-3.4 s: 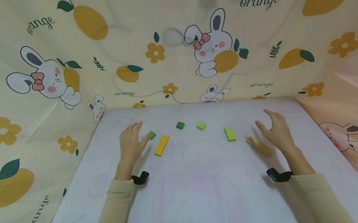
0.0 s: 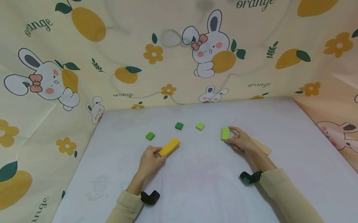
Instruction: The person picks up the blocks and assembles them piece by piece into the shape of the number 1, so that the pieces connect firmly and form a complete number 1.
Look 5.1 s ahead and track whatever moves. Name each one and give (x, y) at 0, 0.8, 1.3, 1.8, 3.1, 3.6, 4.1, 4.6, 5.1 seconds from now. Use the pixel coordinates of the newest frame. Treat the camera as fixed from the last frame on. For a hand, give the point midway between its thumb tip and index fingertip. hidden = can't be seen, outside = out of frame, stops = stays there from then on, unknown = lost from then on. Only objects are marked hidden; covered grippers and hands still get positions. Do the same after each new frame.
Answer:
long yellow block: (169, 147) (179, 154) (186, 159) (191, 165) (200, 177) stops
left hand: (168, 153) (176, 159) (182, 162) (187, 168) (195, 179) stops

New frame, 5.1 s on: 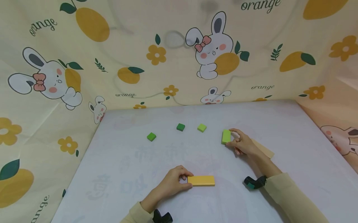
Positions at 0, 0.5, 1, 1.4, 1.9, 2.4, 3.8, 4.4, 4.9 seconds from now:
light green rectangular block: (226, 137) (225, 139) (222, 143) (219, 147) (214, 152) (208, 159) (201, 167) stops
right hand: (231, 137) (230, 139) (226, 143) (224, 148) (219, 152) (213, 159) (205, 167) stops

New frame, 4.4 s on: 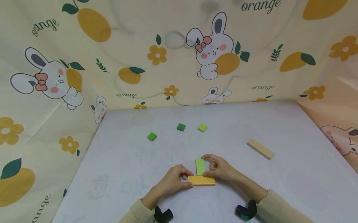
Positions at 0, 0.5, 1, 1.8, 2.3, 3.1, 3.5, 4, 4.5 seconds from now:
right hand: (205, 167) (206, 165) (223, 158) (253, 146) (267, 144) (272, 150) (264, 152) (261, 150) (261, 151)

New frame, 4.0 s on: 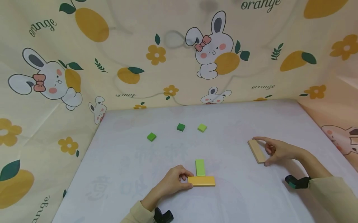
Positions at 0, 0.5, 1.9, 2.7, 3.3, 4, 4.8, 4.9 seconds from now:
long natural wood block: (257, 151) (257, 151) (245, 150) (231, 150) (222, 148) (213, 148) (204, 148) (203, 148)
right hand: (261, 150) (261, 151) (249, 151) (235, 150) (226, 149) (217, 148) (208, 147) (207, 147)

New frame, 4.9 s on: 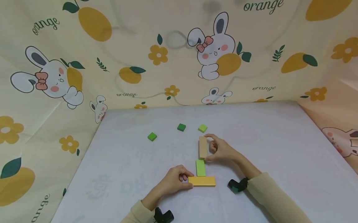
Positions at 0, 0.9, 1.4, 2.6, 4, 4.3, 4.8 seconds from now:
right hand: (208, 147) (203, 148) (203, 148) (208, 136) (206, 128) stops

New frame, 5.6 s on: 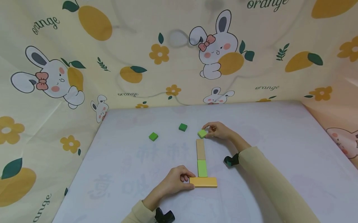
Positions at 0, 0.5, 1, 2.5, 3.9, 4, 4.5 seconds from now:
left hand: (198, 182) (198, 182) (198, 182) (198, 179) (186, 142) (185, 140) (185, 130)
right hand: (207, 133) (207, 135) (207, 134) (211, 162) (209, 177) stops

